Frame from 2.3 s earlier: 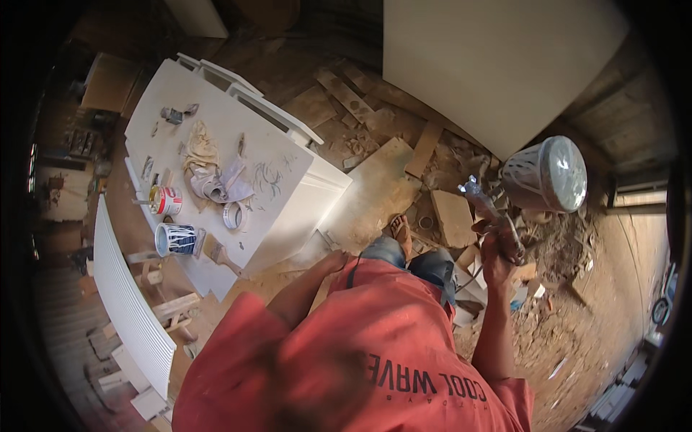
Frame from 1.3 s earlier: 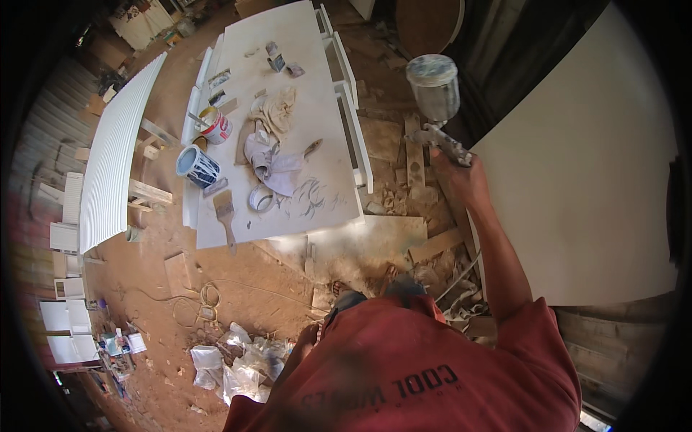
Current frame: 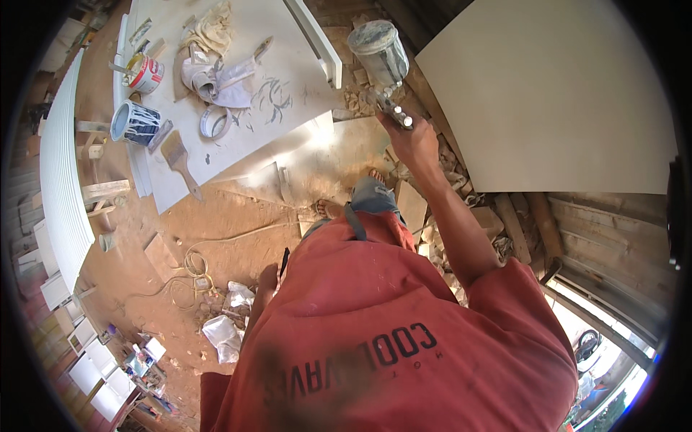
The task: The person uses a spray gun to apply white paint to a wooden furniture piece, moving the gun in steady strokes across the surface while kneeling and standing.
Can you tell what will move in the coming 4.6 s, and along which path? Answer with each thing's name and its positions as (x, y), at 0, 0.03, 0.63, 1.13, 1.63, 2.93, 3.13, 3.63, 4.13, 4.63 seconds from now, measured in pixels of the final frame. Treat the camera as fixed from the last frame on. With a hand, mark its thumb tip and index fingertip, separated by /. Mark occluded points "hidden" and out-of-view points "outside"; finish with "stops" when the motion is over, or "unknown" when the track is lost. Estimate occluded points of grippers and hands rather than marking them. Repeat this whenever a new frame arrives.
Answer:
metal spray gun with paint cup: (386, 81) (385, 81) (404, 116) (394, 175) (398, 204) (327, 215) (318, 189) (318, 172) (334, 171) (321, 173)
left hand: (277, 265)/(280, 270) (276, 263)/(279, 269) (289, 277)/(290, 282) (308, 290)/(310, 288) (326, 307)/(329, 305) (260, 285)/(249, 273) (255, 260)/(246, 247) (247, 257)/(236, 248) unknown
right hand: (379, 115)/(391, 113) (380, 117)/(391, 115) (391, 144)/(398, 146) (391, 207)/(393, 207) (397, 236)/(400, 231) (322, 234)/(325, 230) (314, 207)/(315, 205) (311, 183)/(310, 185) (325, 176)/(322, 176) (313, 181)/(311, 185)

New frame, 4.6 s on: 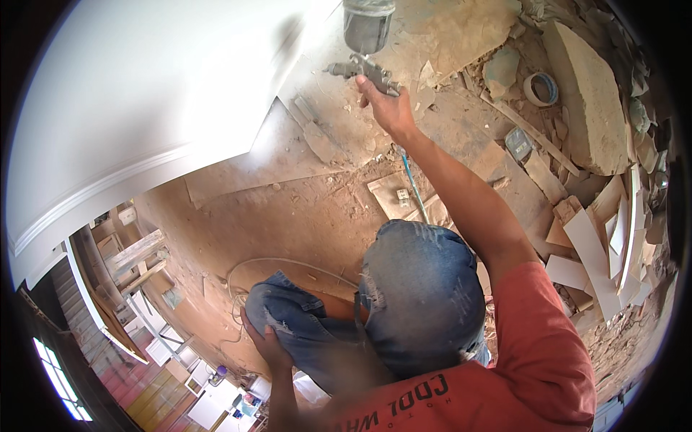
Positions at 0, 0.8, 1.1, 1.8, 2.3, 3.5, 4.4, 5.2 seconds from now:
metal spray gun with paint cup: (367, 52) (345, 58) (356, 38) (285, 101) (363, 30) (387, 16) outside hidden
left hand: (269, 329)/(243, 308) (272, 333)/(244, 313) (274, 339)/(247, 321) (278, 351)/(255, 339) (273, 341)/(249, 327) (271, 330)/(248, 316) (277, 323)/(252, 308) (283, 321)/(255, 304)
right hand: (357, 79)/(361, 97) (338, 85)/(344, 102) (343, 57)/(348, 75) (290, 129)/(306, 141) (351, 47)/(353, 64) (372, 39)/(371, 51) outside outside

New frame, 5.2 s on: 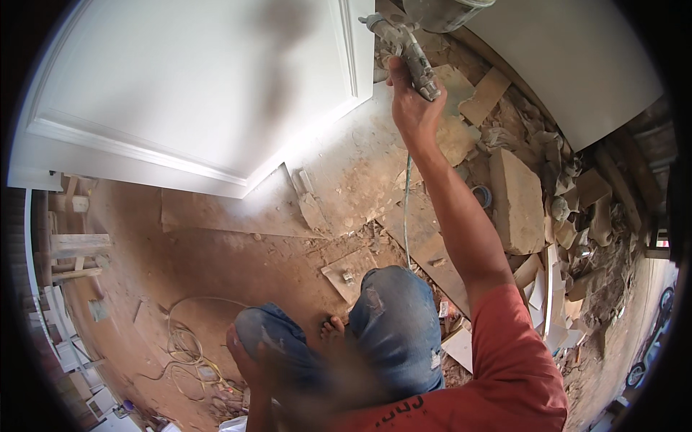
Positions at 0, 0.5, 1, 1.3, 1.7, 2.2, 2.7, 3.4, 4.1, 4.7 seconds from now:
metal spray gun with paint cup: (417, 35) (389, 91) outside (546, 58) (554, 389) (580, 384) (568, 391) (571, 389) (565, 385) (572, 392)
left hand: (258, 346)/(233, 327) (257, 349)/(231, 331) (276, 410)/(250, 390) outside outside outside outside outside outside outside
right hand: (392, 62)/(393, 61) (378, 119)/(390, 126) (403, 39)/(411, 54) (534, 142)/(529, 121) outside/(538, 417) outside/(540, 422) outside/(528, 428) outside/(535, 423) (537, 430)/(529, 421) outside/(532, 427)

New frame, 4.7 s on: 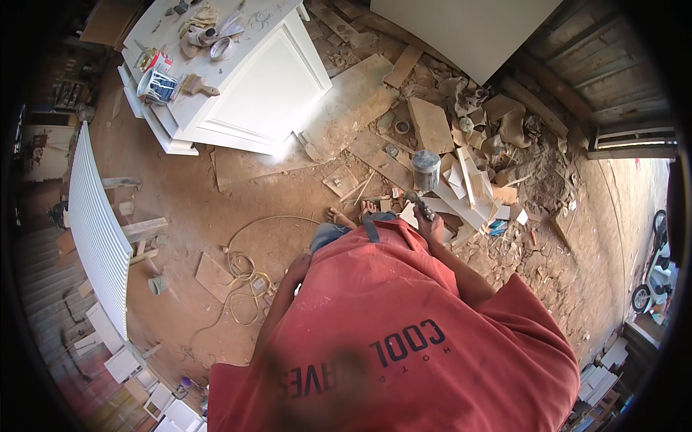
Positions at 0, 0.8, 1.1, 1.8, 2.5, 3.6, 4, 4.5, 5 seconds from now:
metal spray gun with paint cup: (423, 185) (414, 170) (416, 171) (408, 166) (380, 140) (342, 96) (346, 102) (386, 110) (389, 119)
left hand: (312, 254)/(313, 259) (310, 249)/(310, 254) (307, 247)/(310, 252) (310, 248)/(311, 253) (296, 219)/(292, 223) (303, 146)/(299, 138) (307, 130)/(306, 127) (327, 126)/(329, 113) (329, 113)/(328, 101)
right hand: (415, 208)/(419, 212) (405, 195)/(409, 195) (407, 196)/(411, 196) (403, 193)/(407, 196) (375, 170)/(382, 163) (337, 107)/(343, 110) (340, 115)/(344, 118) (377, 119)/(380, 121) (378, 126)/(383, 130)

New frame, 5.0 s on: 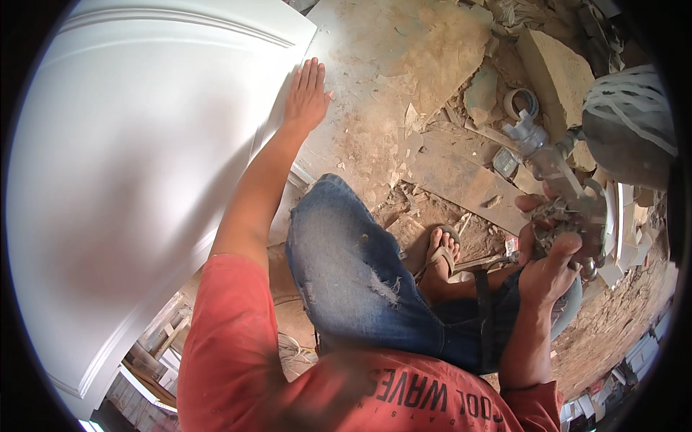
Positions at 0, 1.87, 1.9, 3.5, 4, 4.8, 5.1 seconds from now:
metal spray gun with paint cup: (592, 173) (601, 199) (599, 199) hidden hidden outside outside
left hand: (331, 92)/(319, 65) (292, 91)/(304, 65) (292, 94)/(303, 69) unknown
right hand: (578, 243)/(547, 189) (587, 265)/(553, 201) (586, 266)/(553, 202) unknown

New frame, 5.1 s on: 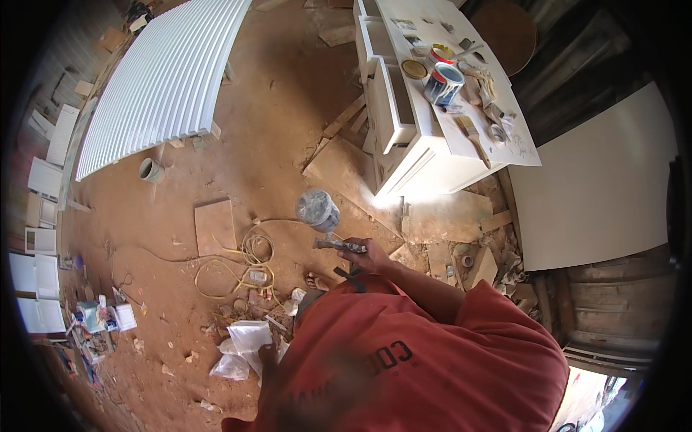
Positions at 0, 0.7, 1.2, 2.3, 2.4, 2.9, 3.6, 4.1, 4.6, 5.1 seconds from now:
metal spray gun with paint cup: (327, 228) (249, 165) (288, 176) (355, 233) (356, 233) (411, 249) (501, 266) (503, 265) (499, 274) (498, 276)
left hand: (275, 341)/(275, 345) (236, 304)/(235, 308) (199, 253)/(198, 257) (228, 251)/(223, 253) (227, 252)/(222, 257) (266, 263)/(261, 267) (415, 243)/(419, 231) (424, 207)/(433, 200) (432, 207)/(439, 195) (433, 204)/(439, 195)
right hand: (341, 256)/(342, 250) (258, 187)/(262, 186) (290, 207)/(293, 203) (349, 266)/(351, 258) (350, 265)/(352, 257) (401, 277)/(405, 270) (489, 268)/(493, 267) (500, 265)/(497, 263) (502, 274)/(502, 275) (500, 275)/(500, 275)

